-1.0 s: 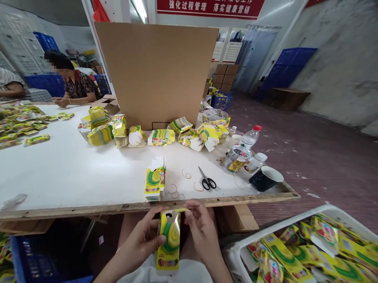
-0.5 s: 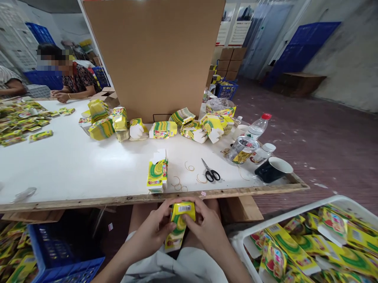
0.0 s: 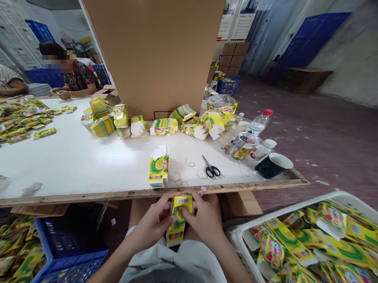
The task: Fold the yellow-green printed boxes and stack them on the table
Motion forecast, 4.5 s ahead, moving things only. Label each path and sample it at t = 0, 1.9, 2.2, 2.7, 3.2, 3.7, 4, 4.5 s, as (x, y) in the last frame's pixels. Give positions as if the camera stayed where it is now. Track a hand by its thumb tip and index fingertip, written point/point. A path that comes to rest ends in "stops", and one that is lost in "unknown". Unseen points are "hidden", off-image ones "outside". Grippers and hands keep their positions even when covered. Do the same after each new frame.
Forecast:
yellow-green printed box: (158, 166) (158, 166) (177, 170) (147, 217) (153, 210) (154, 224) (155, 219) (147, 220)
right hand: (183, 207)/(180, 195) (153, 180)/(153, 177) (193, 183)/(188, 177) (159, 217)/(159, 198) (158, 209)/(159, 205) (161, 208)/(161, 211) (164, 206)/(168, 191) (156, 203)/(159, 191)

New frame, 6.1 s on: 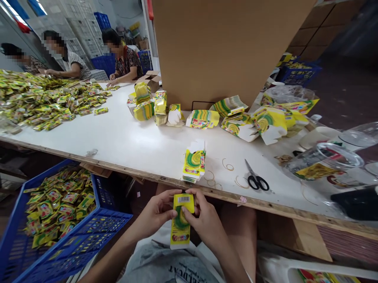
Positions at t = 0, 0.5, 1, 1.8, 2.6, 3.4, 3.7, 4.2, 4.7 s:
yellow-green printed box: (182, 219) (191, 224) hidden hidden hidden hidden hidden hidden hidden
yellow-green printed box: (194, 160) (194, 160) (194, 160) (177, 207) (182, 210) (183, 216) (184, 218) (199, 224) hidden
left hand: (181, 213)/(184, 192) (189, 218)/(191, 197) (192, 176)/(197, 169) (168, 200)/(185, 192) (177, 208)/(176, 187) (180, 212)/(184, 193) (182, 213)/(185, 193) (201, 221)/(203, 198) (185, 176)/(193, 170)
right hand: (184, 207)/(183, 194) (197, 205)/(196, 203) (231, 208)/(230, 206) (182, 206)/(185, 206) (189, 208)/(190, 188) (190, 204)/(188, 193) (188, 208)/(188, 195) (209, 213)/(207, 200) (246, 217)/(245, 211)

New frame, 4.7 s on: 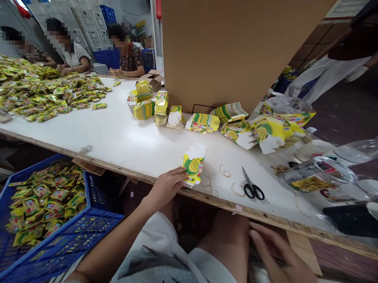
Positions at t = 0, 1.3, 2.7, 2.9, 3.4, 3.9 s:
yellow-green printed box: (193, 167) (184, 210) (182, 222) (183, 222) (197, 234) hidden
left hand: (183, 181)/(191, 175) (181, 204)/(180, 187) (180, 216)/(183, 196) (181, 217)/(184, 198) (199, 230)/(201, 206) (184, 184)/(193, 178)
right hand: (242, 229)/(242, 222) (187, 213)/(187, 216) (185, 212)/(187, 198) (186, 211)/(188, 199) (216, 223)/(213, 217) unknown

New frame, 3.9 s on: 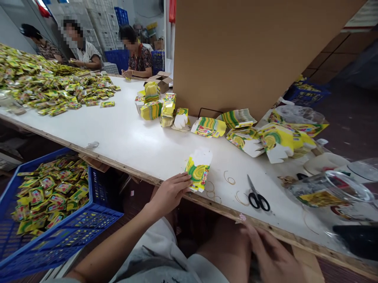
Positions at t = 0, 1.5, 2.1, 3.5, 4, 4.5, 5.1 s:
yellow-green printed box: (198, 172) (187, 234) (186, 225) hidden hidden hidden hidden
yellow-green printed box: hidden (199, 169) (199, 169) (199, 172) (188, 218) (188, 218) (188, 237)
left hand: (189, 188)/(198, 183) (182, 227)/(186, 210) (184, 219)/(187, 201) (188, 187)/(199, 182) (181, 211)/(191, 200) (187, 210)/(190, 202) (185, 233)/(187, 207)

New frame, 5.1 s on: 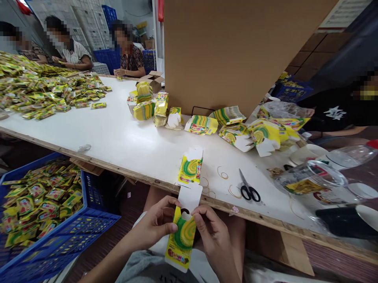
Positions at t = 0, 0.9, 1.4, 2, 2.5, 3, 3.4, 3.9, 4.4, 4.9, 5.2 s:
yellow-green printed box: (183, 232) (183, 224) (209, 235) hidden hidden hidden hidden hidden hidden hidden hidden
yellow-green printed box: (191, 168) (191, 168) (191, 168) (207, 184) (189, 212) (186, 207) (187, 213) (186, 233) (185, 222) stops
left hand: (180, 228)/(181, 203) (182, 218)/(186, 197) (200, 223)/(204, 200) (180, 196)/(194, 188) (178, 199)/(190, 195) (182, 198)/(187, 195) (179, 211)/(180, 189) (180, 225)/(184, 199) (180, 218)/(185, 197) (182, 218)/(183, 196) (184, 220)/(185, 198)
right hand: (194, 214)/(192, 219) (186, 214)/(189, 200) (214, 218)/(213, 206) (226, 212)/(215, 204) (195, 212)/(193, 206) (186, 213)/(185, 214) (192, 213)/(195, 193) (196, 210)/(194, 216) (190, 211)/(191, 199) (185, 213)/(189, 199) (185, 212)/(188, 200)

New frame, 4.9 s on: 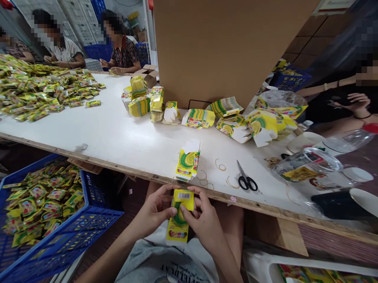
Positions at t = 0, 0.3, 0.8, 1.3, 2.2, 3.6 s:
yellow-green printed box: (181, 214) (181, 213) (217, 231) hidden hidden hidden
yellow-green printed box: (188, 161) (188, 161) (188, 161) (190, 159) (176, 201) (174, 210)
left hand: (179, 210)/(180, 189) (182, 212)/(182, 191) (199, 214)/(204, 195) (178, 179)/(188, 172) (179, 195)/(186, 191) (173, 206)/(178, 188)
right hand: (183, 205)/(186, 191) (183, 204)/(186, 192) (227, 216)/(225, 208) (236, 216)/(229, 213) (184, 208)/(185, 201) (180, 202)/(182, 191)

